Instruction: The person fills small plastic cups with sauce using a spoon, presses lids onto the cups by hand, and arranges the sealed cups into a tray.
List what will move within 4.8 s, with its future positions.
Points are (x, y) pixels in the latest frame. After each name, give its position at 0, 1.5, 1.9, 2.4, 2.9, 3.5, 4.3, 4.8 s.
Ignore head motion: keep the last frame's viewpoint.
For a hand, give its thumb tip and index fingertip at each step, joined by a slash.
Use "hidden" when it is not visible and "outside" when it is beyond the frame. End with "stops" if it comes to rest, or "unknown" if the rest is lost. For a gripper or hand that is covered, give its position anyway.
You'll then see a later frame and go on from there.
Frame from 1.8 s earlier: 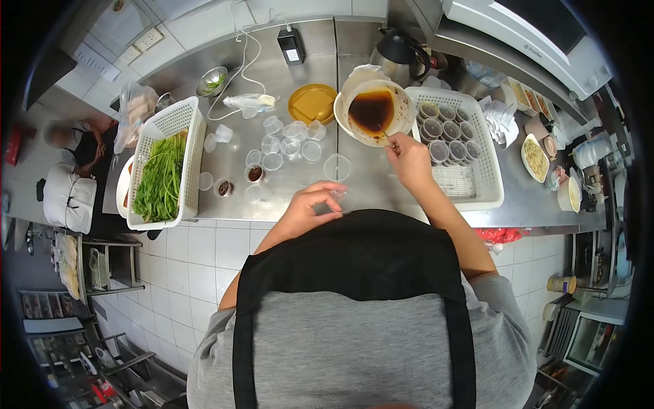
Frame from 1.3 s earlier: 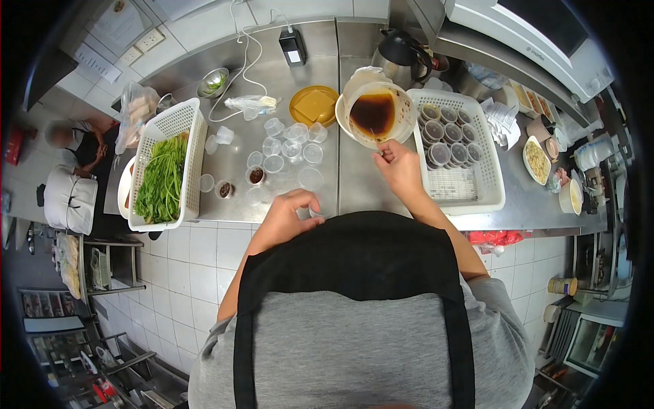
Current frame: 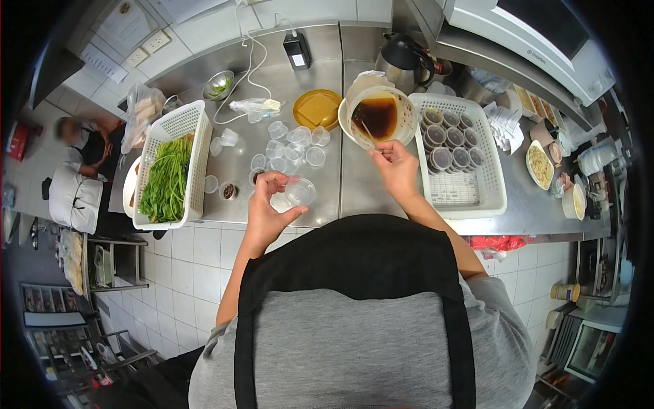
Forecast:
long metal spoon: (370, 138) (430, 128) (408, 113) (401, 125) (399, 136) (401, 119) (398, 128) (404, 123)
small clear plastic cup with hinged lid: (298, 192) (378, 128) (377, 125) (370, 125) (370, 136) (304, 194) stops
small clear plastic cup with hinged lid: (275, 150) (275, 150) (275, 150) (275, 150) (275, 150) (275, 150) (271, 146) (256, 123)
left hand: (306, 210)/(283, 178) (384, 143)/(363, 96) (388, 141)/(342, 99) (380, 140)/(336, 98) (377, 152)/(335, 109) (315, 204)/(285, 180) (274, 149)/(271, 146) (258, 131)/(253, 133)
right hand: (372, 151)/(376, 148) (474, 134)/(472, 128) (443, 112)/(442, 101) (442, 136)/(447, 128) (440, 135)/(444, 130) (419, 120)/(421, 117) (407, 136)/(412, 132) (414, 133)/(421, 137)

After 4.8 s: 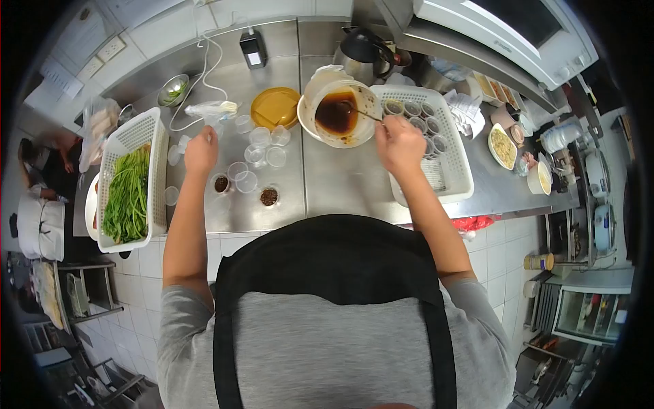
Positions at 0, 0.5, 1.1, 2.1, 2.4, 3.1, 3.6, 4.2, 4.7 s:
long metal spoon: (368, 116) (359, 127) (355, 129) (349, 127) (339, 128) (333, 126) (332, 121) (338, 121) (368, 128)
small clear plastic cup with hinged lid: (214, 127) (233, 139) (269, 160) (296, 156) (289, 162) (278, 163) (261, 170) (270, 169) (318, 142)
left hand: (216, 136)/(212, 137) (246, 131)/(243, 128) (284, 154)/(280, 153) (308, 170)/(300, 167) (299, 175)/(287, 167) (288, 177)/(274, 163) (278, 181)/(263, 172) (283, 182)/(259, 165) (330, 150)/(294, 114)
right hand: (379, 125)/(386, 129) (364, 138)/(374, 141) (357, 135)/(367, 141) (355, 134)/(358, 132) (346, 138)/(348, 135) (341, 136)/(340, 136) (339, 133)/(338, 131) (351, 129)/(347, 127) (398, 133)/(392, 133)

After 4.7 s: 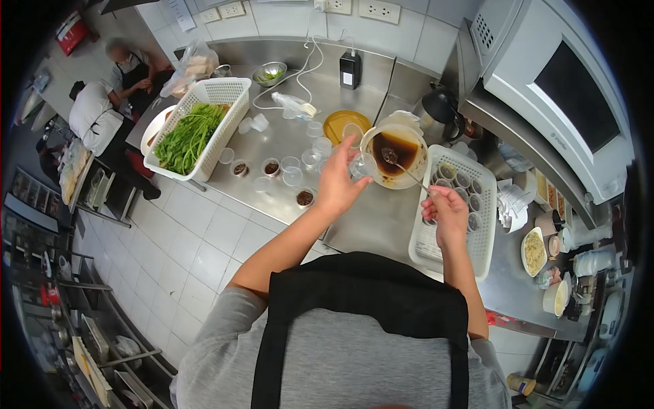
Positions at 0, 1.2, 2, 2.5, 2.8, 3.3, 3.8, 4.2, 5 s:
long metal spoon: (411, 176) (384, 183) (426, 162) (398, 167) (381, 163) (383, 151) (388, 158) (392, 168) (389, 169)
small clear plastic cup with hinged lid: (362, 167) (363, 172) (337, 159) (311, 162) (299, 159) (296, 156) (304, 161) (316, 168) (303, 169)
left hand: (370, 180)/(352, 136) (372, 186)/(341, 133) (349, 174)/(318, 122) (320, 176)/(292, 126) (309, 170)/(280, 124) (306, 169)/(276, 125) (312, 174)/(282, 130) (328, 180)/(298, 133) (311, 182)/(279, 136)
right hand: (434, 190)/(429, 189) (407, 195)/(401, 190) (457, 181)/(455, 172) (396, 167)/(399, 162) (382, 163)/(385, 163) (383, 156)/(387, 153) (391, 170)/(394, 166) (410, 180)/(412, 177) (390, 178)/(394, 174)

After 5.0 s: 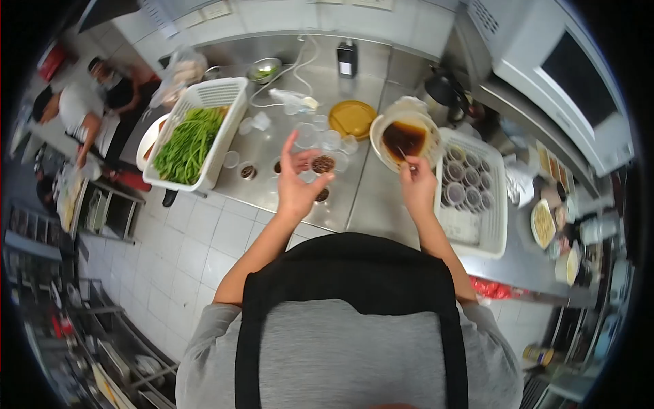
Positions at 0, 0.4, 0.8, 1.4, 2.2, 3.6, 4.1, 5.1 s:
long metal spoon: (404, 156) (398, 149) (396, 149) (414, 153) (431, 165) (429, 155) (429, 134) (405, 149)
small clear plastic cup with hinged lid: (323, 165) (319, 163) (320, 163) (346, 164) (396, 156) (267, 141) stops
small clear plastic cup with hinged lid: hidden hidden hidden hidden (319, 151) (319, 151) (318, 153) (302, 155)
left hand: (332, 178)/(294, 133) (329, 176)/(293, 133) (329, 176)/(292, 134) (354, 177)/(322, 131) (400, 171)/(376, 119) (270, 149)/(264, 120) (314, 161)/(310, 146) (316, 153)/(308, 151)
right hand: (406, 165)/(410, 161) (397, 160)/(401, 155) (395, 160)/(399, 156) (427, 163)/(428, 160) (464, 177)/(463, 171) (469, 171)/(466, 168) (436, 144)/(440, 138) (406, 156)/(410, 153)

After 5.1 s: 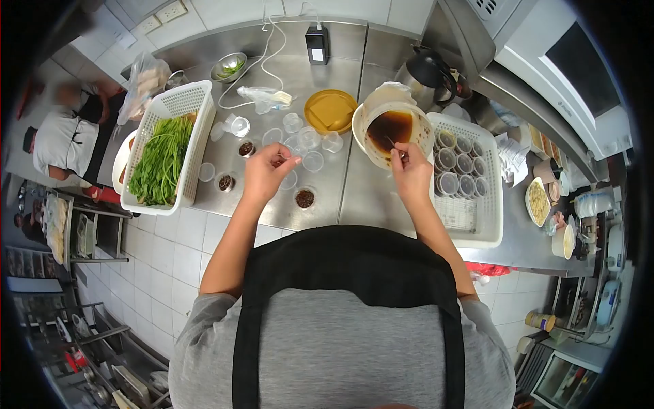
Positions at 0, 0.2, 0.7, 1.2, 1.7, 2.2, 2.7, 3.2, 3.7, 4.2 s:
long metal spoon: (392, 144) (391, 143) (387, 140) (384, 145) (388, 173) (410, 159) (402, 179) (400, 173) (426, 152) (392, 165)
small clear plastic cup with hinged lid: (280, 161) (280, 161) (274, 155) (275, 151) (322, 150) (346, 147) (370, 156) (367, 159) (354, 160) (330, 157)
left hand: (295, 160)/(286, 158) (296, 161)/(289, 157) (291, 157)/(287, 152) (288, 154)/(283, 152) (331, 164)/(320, 141) (356, 161)/(339, 118) (376, 175)/(352, 123) (371, 179)/(340, 127) (361, 177)/(329, 125) (335, 174)/(298, 125)
right hand: (394, 151)/(399, 148) (392, 151)/(397, 147) (390, 151)/(394, 148) (387, 164)/(391, 159) (393, 200)/(397, 195) (436, 175)/(436, 169) (431, 198)/(434, 189) (438, 200)/(436, 194) (446, 169)/(449, 162) (393, 180)/(396, 177)

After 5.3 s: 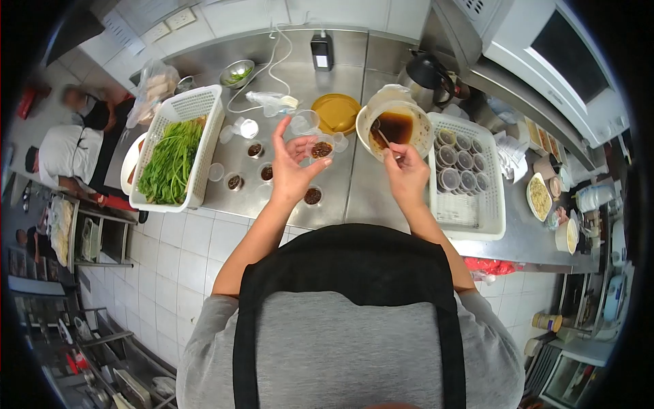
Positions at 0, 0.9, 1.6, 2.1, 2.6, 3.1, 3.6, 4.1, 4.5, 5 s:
long metal spoon: (385, 140) (384, 144) (398, 143) (439, 147) (406, 166) (391, 168) (420, 138) (415, 124) (409, 125) (407, 131)
small clear plastic cup with hinged lid: (321, 149) (299, 169) (330, 159) (376, 148) (374, 160) (355, 164) (304, 151) (279, 149) (271, 151) (271, 151)
small clear plastic cup with hinged lid: hidden hidden hidden (312, 140) (312, 140) (312, 140) (312, 140) (312, 140) (322, 133) (316, 122)
left hand: (330, 161)/(289, 120) (316, 178)/(269, 137) (341, 170)/(300, 127) (383, 163)/(359, 110) (382, 174)/(354, 120) (364, 176)/(333, 124) (316, 162)/(283, 123) (286, 157)/(273, 129) (322, 142)/(328, 134) (315, 127)/(318, 110)
right hand: (387, 152)/(391, 148) (390, 152)/(393, 147) (419, 155)/(419, 151) (468, 163)/(468, 157) (437, 178)/(435, 172) (427, 180)/(423, 173) (465, 148)/(461, 141) (424, 137)/(424, 132) (415, 132)/(414, 128) (419, 132)/(418, 127)

